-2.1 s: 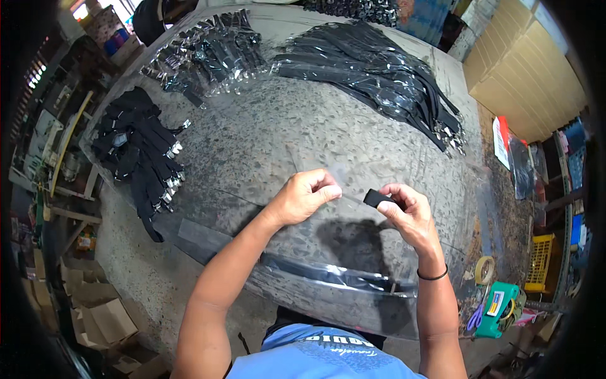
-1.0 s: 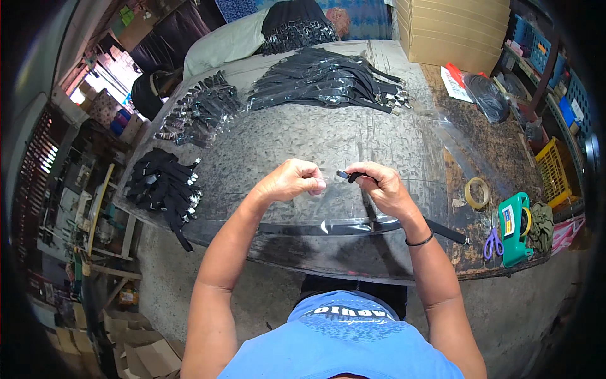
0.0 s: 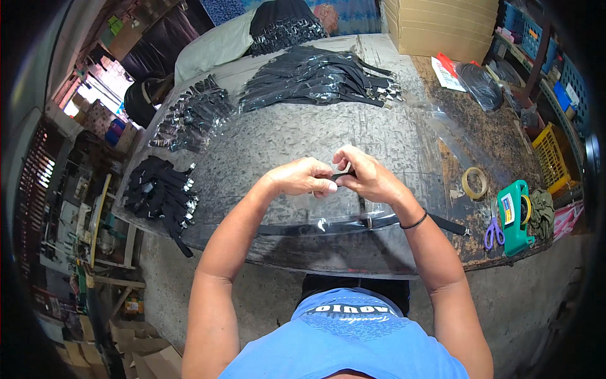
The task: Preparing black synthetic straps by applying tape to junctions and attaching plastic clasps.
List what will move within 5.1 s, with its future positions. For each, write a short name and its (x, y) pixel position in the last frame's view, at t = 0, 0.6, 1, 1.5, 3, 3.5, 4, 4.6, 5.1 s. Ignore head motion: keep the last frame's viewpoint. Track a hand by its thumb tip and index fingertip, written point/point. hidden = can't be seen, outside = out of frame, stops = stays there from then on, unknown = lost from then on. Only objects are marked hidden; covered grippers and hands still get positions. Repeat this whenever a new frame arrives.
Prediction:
black Y-shaped suspender strap: (365, 208) (361, 208) (365, 207) (387, 189) (360, 163) (367, 164) (364, 166) (376, 176) (381, 184)
long clear plastic sleeve: (324, 189) (321, 185) (320, 186) (321, 165) (297, 134) (297, 133) (316, 142) (327, 149) (336, 156)
left hand: (335, 189)/(327, 191) (327, 186)/(321, 186) (334, 182)/(331, 178) (294, 187)/(296, 181) (264, 144)/(290, 152) (319, 128)/(324, 130) (329, 138)/(330, 141) (358, 157)/(357, 162) (367, 167)/(364, 171)
right hand: (341, 180)/(338, 160) (343, 177)/(338, 160) (346, 173)/(342, 164) (359, 151)/(360, 154) (348, 132)/(348, 136) (349, 147)/(350, 147) (364, 166)/(363, 160) (381, 180)/(378, 171) (389, 190)/(384, 176)

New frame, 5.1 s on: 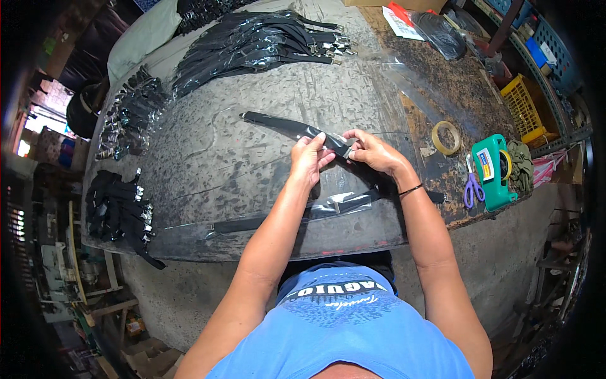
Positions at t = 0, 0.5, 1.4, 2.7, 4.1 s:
black Y-shaped suspender strap: (341, 150) (354, 159) (362, 174) (348, 163) (364, 178)
long clear plastic sleeve: (284, 127) (297, 133) (302, 140) (298, 142) (322, 151)
left hand: (322, 133)/(319, 138) (339, 145)/(335, 150) (350, 157)/(344, 160) (263, 111)/(250, 92) (329, 233)/(325, 235)
right hand: (351, 156)/(342, 141) (359, 164)/(354, 142) (369, 163)/(363, 148) (376, 170)/(372, 159) (429, 106)/(432, 105)

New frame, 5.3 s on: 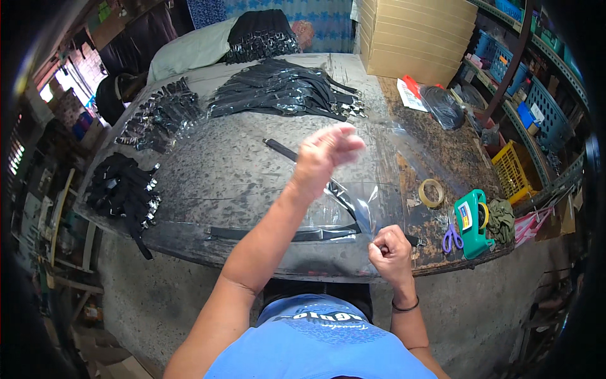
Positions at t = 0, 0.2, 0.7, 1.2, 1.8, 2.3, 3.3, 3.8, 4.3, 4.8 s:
clear plastic sleeve: (365, 207) (379, 207) (371, 229) (395, 218) (367, 258) (373, 221) (387, 233) (389, 232) (378, 224) (375, 231)
left hand: (335, 128)/(349, 129) (286, 142)/(309, 151) (369, 216)/(377, 222) (362, 238)/(362, 243) (378, 255)/(372, 256) (349, 185)/(349, 197) (385, 230)/(383, 228) (386, 237)/(383, 236) (379, 239)/(376, 238) (373, 244)/(371, 244)
right hand: (372, 245)/(378, 246) (377, 243)/(383, 244) (388, 237)/(384, 232) (436, 190)/(432, 193) (428, 239)/(438, 215) (394, 219)/(390, 227) (391, 223)/(390, 226) (392, 224)/(394, 231) (384, 221)/(385, 226) (381, 223)/(383, 227)

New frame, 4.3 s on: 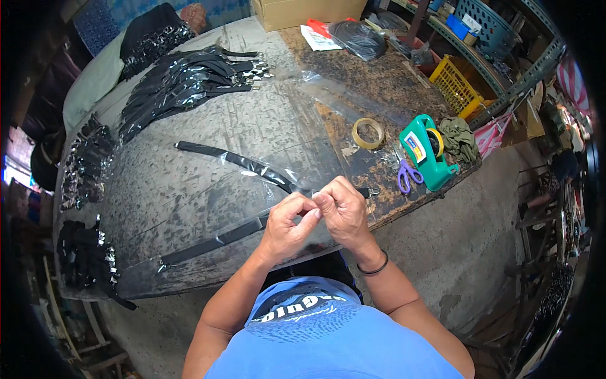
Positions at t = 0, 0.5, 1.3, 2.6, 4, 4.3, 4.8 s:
black Y-shaped suspender strap: (284, 184) (284, 184) (284, 184) (284, 184) (297, 198) (296, 191) (288, 189)
clear plastic sleeve: (311, 197) (310, 206) (317, 203) (402, 213) (405, 217) (404, 212) (393, 204)
left hand: (319, 213)/(316, 212) (314, 220)/(313, 219) (318, 212)/(313, 215) (384, 200)/(380, 188) (355, 201)/(355, 189) (362, 198)/(363, 195) (353, 202)/(359, 202)
right hand: (315, 194)/(320, 196) (312, 197)/(317, 200) (319, 195)/(323, 196) (410, 214)/(408, 220) (404, 212)/(406, 212) (403, 206)/(405, 206) (396, 203)/(397, 202)

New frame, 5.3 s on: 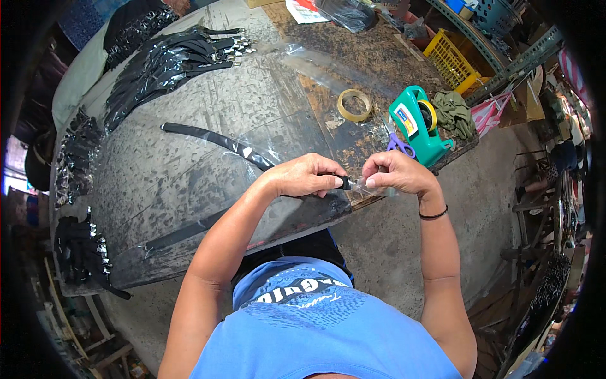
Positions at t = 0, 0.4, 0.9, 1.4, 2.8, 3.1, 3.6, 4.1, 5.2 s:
black Y-shaped suspender strap: (265, 166) (271, 170) (276, 175) (270, 176) (265, 177) (256, 175) (263, 178) (264, 179) (258, 174)
clear plastic sleeve: (373, 188) (369, 189) (369, 189) (364, 191) (346, 183) (340, 179) (341, 180) (342, 181) (325, 187)
left hand: (342, 184)/(344, 185) (343, 179)/(342, 174) (332, 183)/(328, 182) (329, 185)/(326, 185) (321, 171)/(317, 177) (304, 171)/(297, 172) (312, 183)/(299, 185) (309, 185)/(296, 188) (282, 187)/(271, 191)
right hand: (369, 183)/(367, 180) (357, 182)/(356, 178) (362, 180)/(363, 178) (355, 183)/(357, 182) (351, 184)/(346, 167) (375, 181)/(372, 170) (376, 175)/(373, 166) (378, 177)/(376, 169) (374, 186)/(380, 172)

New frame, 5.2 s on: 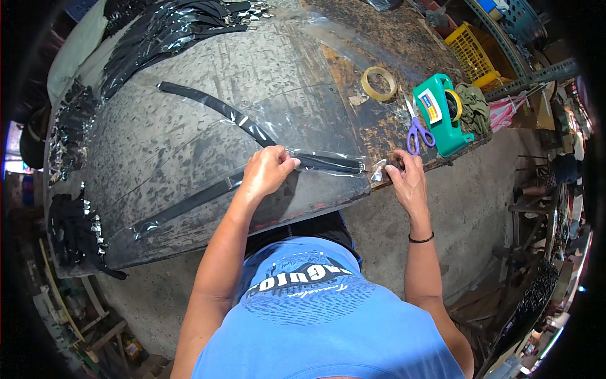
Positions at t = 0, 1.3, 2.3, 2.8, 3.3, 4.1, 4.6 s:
black Y-shaped suspender strap: (270, 147) (273, 152) (282, 149) (285, 147) (288, 142) (277, 149) (274, 147)
clear plastic sleeve: (341, 166) (311, 159) (311, 154) (313, 153) (317, 151) (308, 156) (308, 155)
left hand: (296, 162)/(283, 166) (236, 177)/(224, 162) (124, 231)/(119, 226) (126, 239)/(119, 232) (145, 237)/(134, 223) (185, 136)/(172, 118) (230, 118)/(225, 120)
right hand: (391, 169)/(397, 155) (317, 170)/(321, 164) (326, 162)/(330, 157) (329, 160)/(333, 156) (332, 157)/(336, 154) (322, 164)/(327, 159) (320, 165)/(325, 159)

